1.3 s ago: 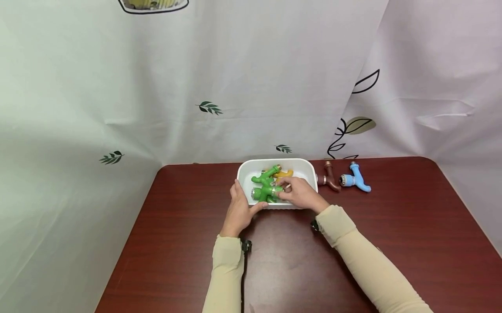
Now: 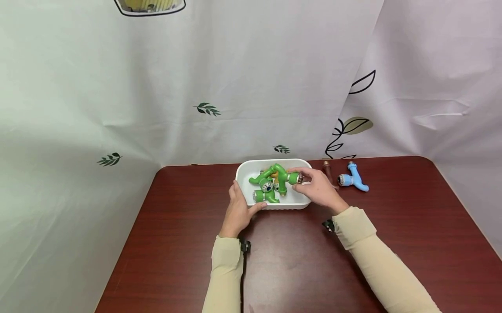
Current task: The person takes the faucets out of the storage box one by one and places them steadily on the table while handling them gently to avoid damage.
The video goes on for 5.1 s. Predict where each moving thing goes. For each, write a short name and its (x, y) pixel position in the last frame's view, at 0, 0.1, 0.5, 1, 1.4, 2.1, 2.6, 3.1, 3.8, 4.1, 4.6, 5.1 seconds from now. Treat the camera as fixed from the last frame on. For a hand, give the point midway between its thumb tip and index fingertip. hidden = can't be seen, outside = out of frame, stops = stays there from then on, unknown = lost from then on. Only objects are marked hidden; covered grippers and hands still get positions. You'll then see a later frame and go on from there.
green faucet: (284, 177) (287, 176) (294, 173) (309, 168) (322, 165) (345, 161) (360, 162) (371, 165) (379, 170) stops
right hand: (288, 181) (290, 180) (298, 176) (312, 169) (328, 166) (358, 158) (377, 156) (387, 158) (394, 165) stops

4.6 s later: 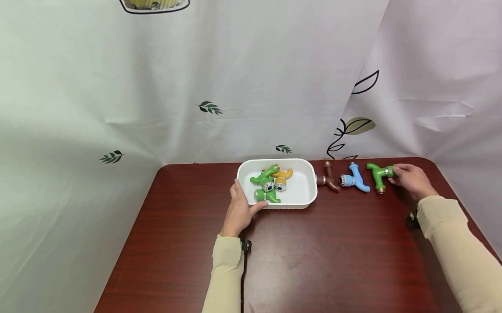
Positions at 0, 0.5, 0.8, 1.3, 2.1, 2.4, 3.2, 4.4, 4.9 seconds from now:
right hand: (396, 167) (396, 168) (396, 167) (398, 167) (400, 157) (390, 152) (355, 156) (307, 165) (297, 169)

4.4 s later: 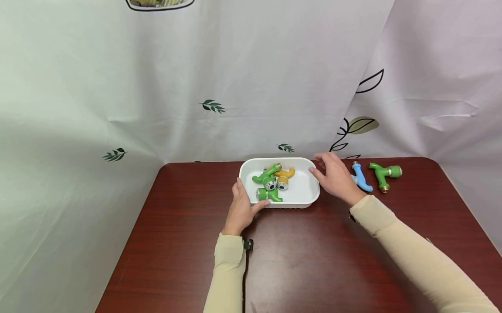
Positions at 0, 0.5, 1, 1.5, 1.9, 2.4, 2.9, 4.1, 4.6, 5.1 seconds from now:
right hand: (310, 164) (300, 168) (291, 173) (287, 177) (287, 177) (288, 179) (291, 183) (289, 187) (288, 181) (288, 178)

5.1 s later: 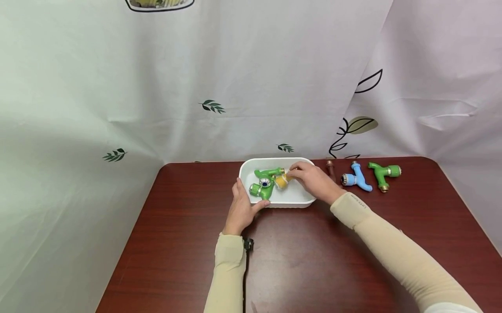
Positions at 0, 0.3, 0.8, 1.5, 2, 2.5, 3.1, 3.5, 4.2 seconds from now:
yellow faucet: (284, 180) (291, 180) (295, 173) (308, 165) (321, 165) (333, 169) (337, 183) (337, 195) (338, 206)
right hand: (287, 178) (292, 178) (298, 171) (314, 163) (330, 160) (342, 163) (346, 177) (343, 188) (342, 197)

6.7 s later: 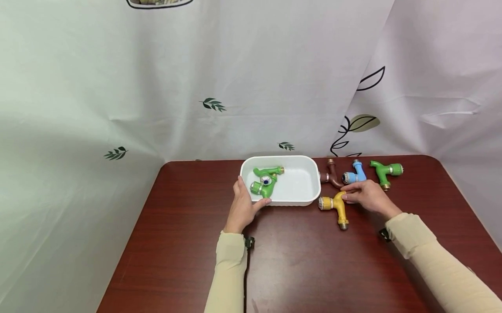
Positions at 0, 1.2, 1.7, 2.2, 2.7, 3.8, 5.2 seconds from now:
right hand: (341, 195) (342, 197) (342, 196) (344, 187) (337, 175) (301, 172) (278, 175)

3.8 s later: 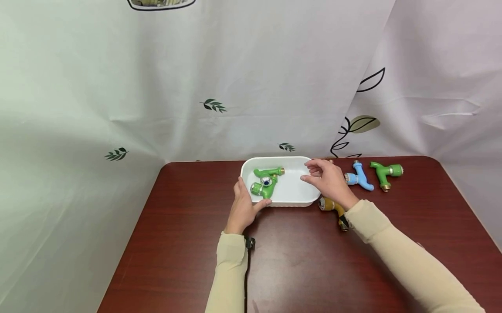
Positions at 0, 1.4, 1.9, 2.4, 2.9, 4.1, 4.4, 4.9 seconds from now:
right hand: (302, 172) (278, 176) (273, 180) (276, 180) (278, 180) (285, 191) (284, 185) (284, 181)

